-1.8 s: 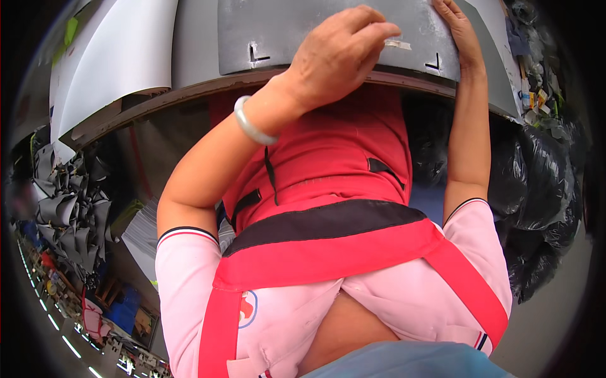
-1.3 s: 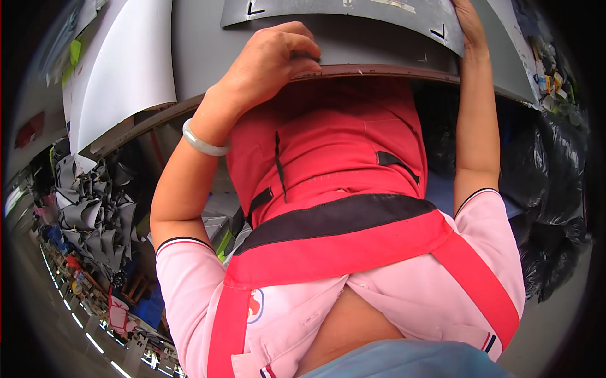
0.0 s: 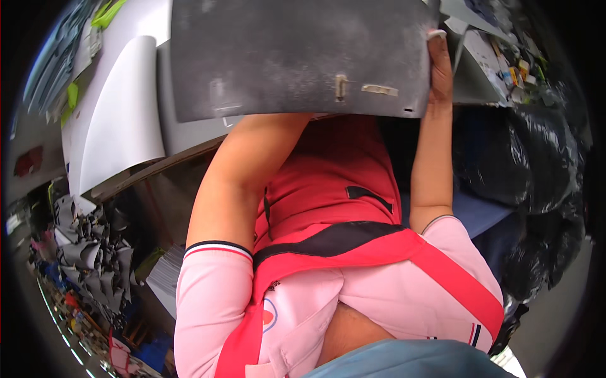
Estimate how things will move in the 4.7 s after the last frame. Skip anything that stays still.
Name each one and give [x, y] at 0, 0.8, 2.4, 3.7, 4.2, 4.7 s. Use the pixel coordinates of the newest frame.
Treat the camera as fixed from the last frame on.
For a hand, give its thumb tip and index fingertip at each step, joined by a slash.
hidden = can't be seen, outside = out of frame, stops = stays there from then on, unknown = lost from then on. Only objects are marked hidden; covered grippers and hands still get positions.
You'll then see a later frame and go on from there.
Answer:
dark gray slotted template: [308, 49] [351, 18] [283, 39] [290, 92] [292, 94] [284, 85]
round white chalk: [437, 34] [431, 28] [365, 2] hidden hidden hidden
gray sheet with white backing: [194, 132] [132, 94] [125, 122] stops
left hand: [357, 36]/[361, 34] [90, 170]/[90, 172] [228, 115]/[231, 111] [232, 131]/[229, 122] stops
right hand: [434, 39]/[425, 28] [438, 19]/[428, 18] [364, 8]/[368, 15] [371, 23]/[377, 29] stops

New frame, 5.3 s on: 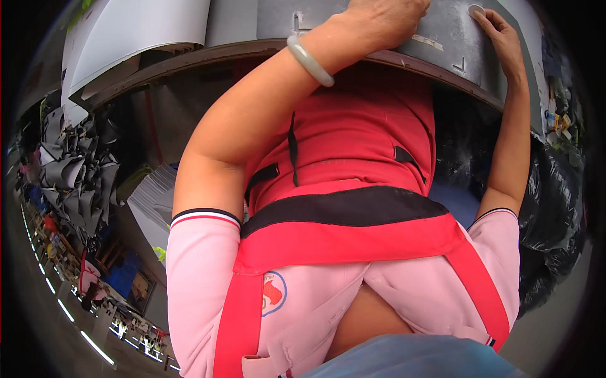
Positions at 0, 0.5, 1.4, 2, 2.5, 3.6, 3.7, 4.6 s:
dark gray slotted template: [431, 19] [367, 5] stops
round white chalk: [476, 11] [463, 59] [462, 71] outside outside outside hidden hidden
left hand: [415, 10]/[411, 12] [415, 8]/outside [414, 7]/outside [410, 14]/[418, 2] unknown
right hand: [476, 15]/[473, 14] [465, 62]/[463, 56] [460, 62]/[459, 58] outside outside outside outside [308, 25]/[310, 14]

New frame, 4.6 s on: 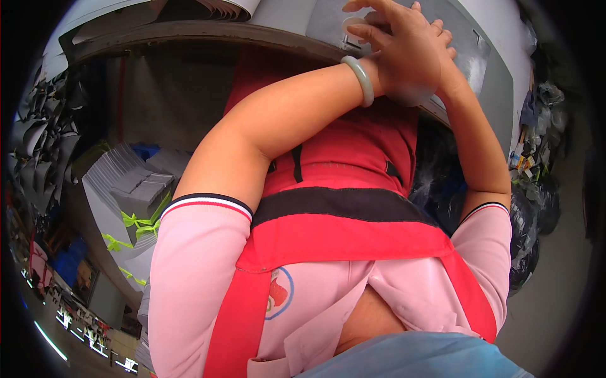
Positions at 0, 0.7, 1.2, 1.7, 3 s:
dark gray slotted template: [459, 40] [459, 40] [459, 40] [444, 78] [477, 97]
round white chalk: hidden [454, 30] [487, 64] hidden hidden
gray sheet with white backing: [282, 14] [282, 14] [282, 14] [282, 14] [417, 69]
left hand: [444, 66]/[451, 49] [447, 63]/[456, 44] [442, 57]/[444, 48] [441, 57]/[443, 48] [383, 70]/[387, 58]
right hand: [355, 39]/[357, 29] [456, 34]/[452, 26] [491, 67]/[486, 63] [491, 62]/[489, 63] [509, 63]/[495, 43]

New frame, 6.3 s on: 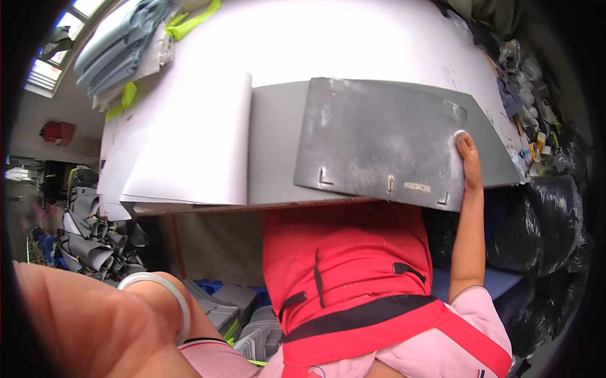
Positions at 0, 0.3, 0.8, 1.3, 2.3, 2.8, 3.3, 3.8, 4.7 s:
dark gray slotted template: [383, 140] [385, 136] [379, 138] [378, 136] [369, 138] [367, 139] [368, 141] [359, 134] [359, 134]
round white chalk: [460, 135] [455, 137] [454, 137] [452, 132] [430, 109] [428, 109] [428, 110] [432, 109] [440, 180]
right hand: [456, 137]/[454, 137] [452, 137]/[451, 138] [452, 135]/[449, 137] [450, 132]/[447, 132] [429, 109]/[430, 112] [428, 111]/[429, 114] [425, 110]/[427, 114] [433, 111]/[433, 111] [441, 179]/[442, 178]

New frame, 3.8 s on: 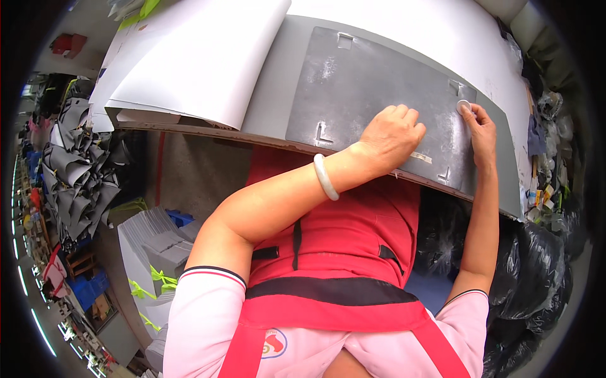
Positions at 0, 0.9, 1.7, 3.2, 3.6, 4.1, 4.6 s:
round white chalk: [464, 107] [450, 177] [461, 91] [345, 33] [351, 39] [334, 122] [336, 126]
right hand: [464, 108]/[463, 110] [451, 177]/[452, 177] [462, 93]/[462, 93] [346, 33]/[351, 33] [354, 34]/[355, 33] [335, 111]/[339, 107] [329, 137]/[338, 124]

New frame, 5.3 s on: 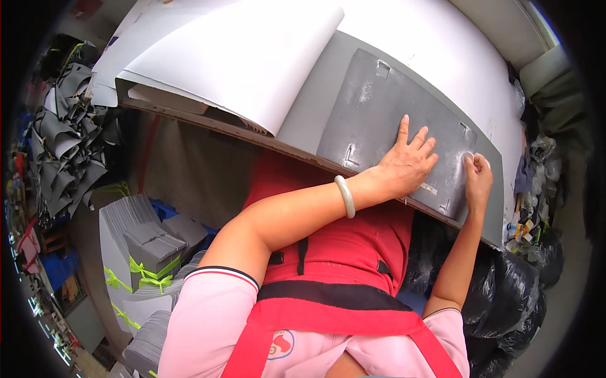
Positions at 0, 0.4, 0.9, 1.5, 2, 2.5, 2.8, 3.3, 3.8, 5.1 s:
dark gray slotted template: [398, 125] [409, 128] [438, 111] [436, 114] [434, 116] [448, 120] [463, 137] [474, 133] [429, 128] [406, 135]
round white chalk: [468, 158] [469, 155] [488, 148] [487, 146] [486, 147] [497, 155] [511, 185] [503, 200] [492, 162] [470, 153]
gray sheet with white backing: [312, 94] [312, 94] [312, 94] [321, 109] [319, 111] [332, 110] [310, 116] [365, 51] [218, 58] [263, 50]
left hand: [426, 169]/[432, 154] [428, 177]/[441, 165] [398, 196]/[403, 187] [390, 186]/[402, 173] [380, 179]/[392, 170] [440, 208]/[449, 204] [459, 183]/[461, 173] outside [111, 75]/[107, 81] [341, 165]/[345, 157]
right hand: [468, 153]/[470, 155] [473, 153]/[470, 153] [489, 149]/[480, 138] [486, 147]/[479, 139] [486, 148]/[479, 143] [499, 159]/[483, 142] [506, 184]/[504, 180] [504, 206]/[496, 187] [489, 163]/[479, 149] [468, 153]/[466, 157]

